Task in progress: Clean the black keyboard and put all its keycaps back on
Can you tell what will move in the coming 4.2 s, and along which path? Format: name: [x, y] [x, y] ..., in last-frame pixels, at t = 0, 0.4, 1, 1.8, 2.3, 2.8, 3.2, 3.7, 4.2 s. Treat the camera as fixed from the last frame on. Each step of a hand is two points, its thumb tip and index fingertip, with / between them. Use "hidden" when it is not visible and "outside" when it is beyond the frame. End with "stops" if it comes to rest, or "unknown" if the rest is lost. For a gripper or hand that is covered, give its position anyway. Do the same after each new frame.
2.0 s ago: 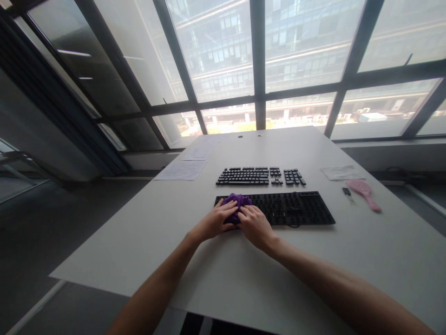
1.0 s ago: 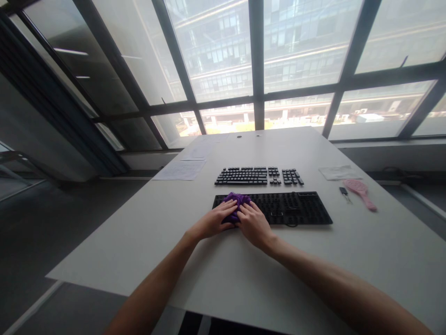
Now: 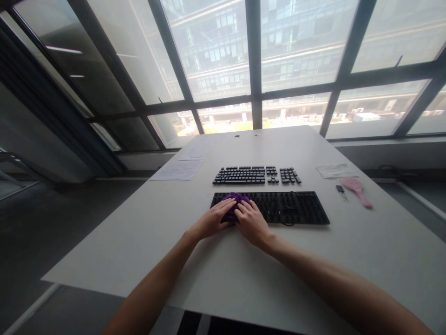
left hand: [233, 223]/[238, 203] [233, 221]/[239, 215] [233, 222]/[240, 206] [233, 220]/[239, 205] [233, 220]/[240, 203] [229, 220]/[239, 202] [230, 220]/[237, 204] [230, 218]/[239, 203] [237, 209]/[243, 200]
right hand: [236, 220]/[234, 212] [238, 218]/[236, 216] [237, 218]/[235, 216] [236, 218]/[234, 212] [237, 218]/[235, 215] [238, 220]/[234, 209] [237, 219]/[235, 207] [236, 220]/[236, 205] [242, 208]/[238, 206]

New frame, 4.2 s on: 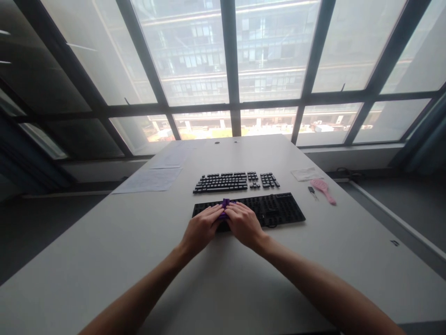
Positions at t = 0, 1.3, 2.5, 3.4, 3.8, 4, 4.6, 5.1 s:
purple cleaning cloth: [224, 208] [242, 209] [242, 209] [244, 207] [250, 204] [251, 204] [249, 209] [252, 205]
left hand: [221, 219]/[227, 209] [242, 224]/[243, 204] [242, 222]/[245, 209] [239, 219]/[247, 212] [243, 219]/[247, 205] [243, 220]/[248, 209] stops
right hand: [226, 217]/[222, 216] [244, 217]/[237, 208] [247, 216]/[243, 215] [249, 217]/[243, 214] [259, 209]/[250, 198] [252, 215]/[246, 202] [251, 213]/[248, 212] [250, 214]/[247, 211]

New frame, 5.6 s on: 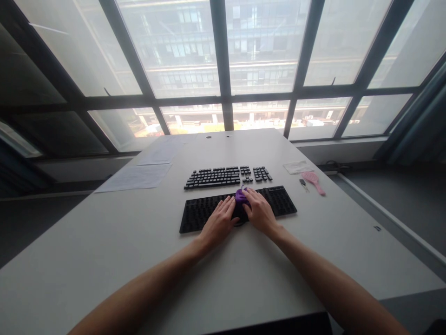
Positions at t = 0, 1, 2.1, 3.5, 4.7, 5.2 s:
purple cleaning cloth: [242, 196] [239, 206] [241, 204] [252, 189] [272, 190] [251, 201]
right hand: [245, 203]/[242, 192] [238, 211]/[233, 208] [237, 214]/[228, 209] [258, 192]/[251, 186] [283, 191]/[275, 188] [242, 215]/[229, 206]

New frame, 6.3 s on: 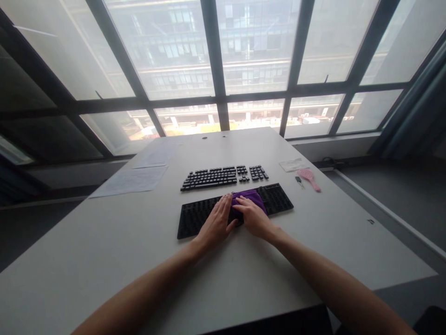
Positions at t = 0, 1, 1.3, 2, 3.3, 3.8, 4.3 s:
purple cleaning cloth: [249, 199] [245, 203] [243, 203] [279, 195] [271, 197] [272, 197] [267, 199]
left hand: [237, 219]/[233, 195] [235, 219]/[235, 195] [234, 220]/[238, 196] [277, 207]/[281, 192] [277, 207]/[285, 197] [278, 208]/[284, 198] [276, 208]/[281, 199]
right hand: [244, 214]/[231, 206] [240, 217]/[225, 202] [242, 217]/[233, 201] [281, 206]/[276, 192] [280, 205]/[272, 198] [280, 207]/[272, 200] [278, 210]/[270, 198]

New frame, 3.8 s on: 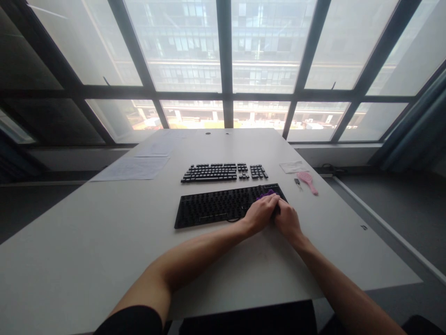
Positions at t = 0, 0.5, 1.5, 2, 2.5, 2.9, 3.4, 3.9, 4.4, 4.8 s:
purple cleaning cloth: [269, 195] [265, 197] [234, 202] [225, 207] [224, 205] [220, 208] [220, 212] [223, 213] [228, 211] [205, 212]
left hand: [274, 206]/[281, 197] [273, 206]/[278, 198] [227, 215]/[235, 199] [219, 227]/[224, 202] [218, 225]/[225, 205] [214, 218]/[222, 200] [215, 219]/[224, 204] [214, 221]/[224, 203] [213, 218]/[224, 202] [197, 213]/[209, 199]
right hand: [276, 205]/[269, 199] [274, 209]/[267, 197] [238, 211]/[227, 201] [224, 221]/[218, 204] [227, 217]/[220, 205] [225, 214]/[215, 206] [225, 215]/[215, 210] [226, 217]/[215, 209] [225, 219]/[213, 209] [207, 213]/[197, 211]

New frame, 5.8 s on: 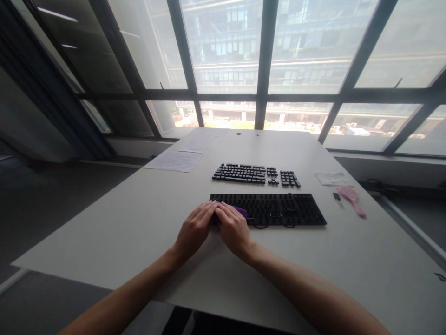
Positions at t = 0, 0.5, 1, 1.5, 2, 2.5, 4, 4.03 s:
purple cleaning cloth: [225, 212] [219, 215] [218, 215] [220, 204] [222, 208] [224, 197] [231, 214] [232, 213]
left hand: [209, 217]/[219, 206] [210, 219]/[216, 211] [213, 221]/[218, 202] [216, 218]/[215, 197] [215, 224]/[216, 198] [219, 223]/[217, 196] stops
right hand: [220, 218]/[212, 211] [216, 222]/[209, 217] [217, 223]/[209, 217] [220, 209]/[213, 200] [216, 215]/[209, 212] [234, 200]/[225, 195] [245, 219]/[231, 213] [247, 215]/[233, 209]

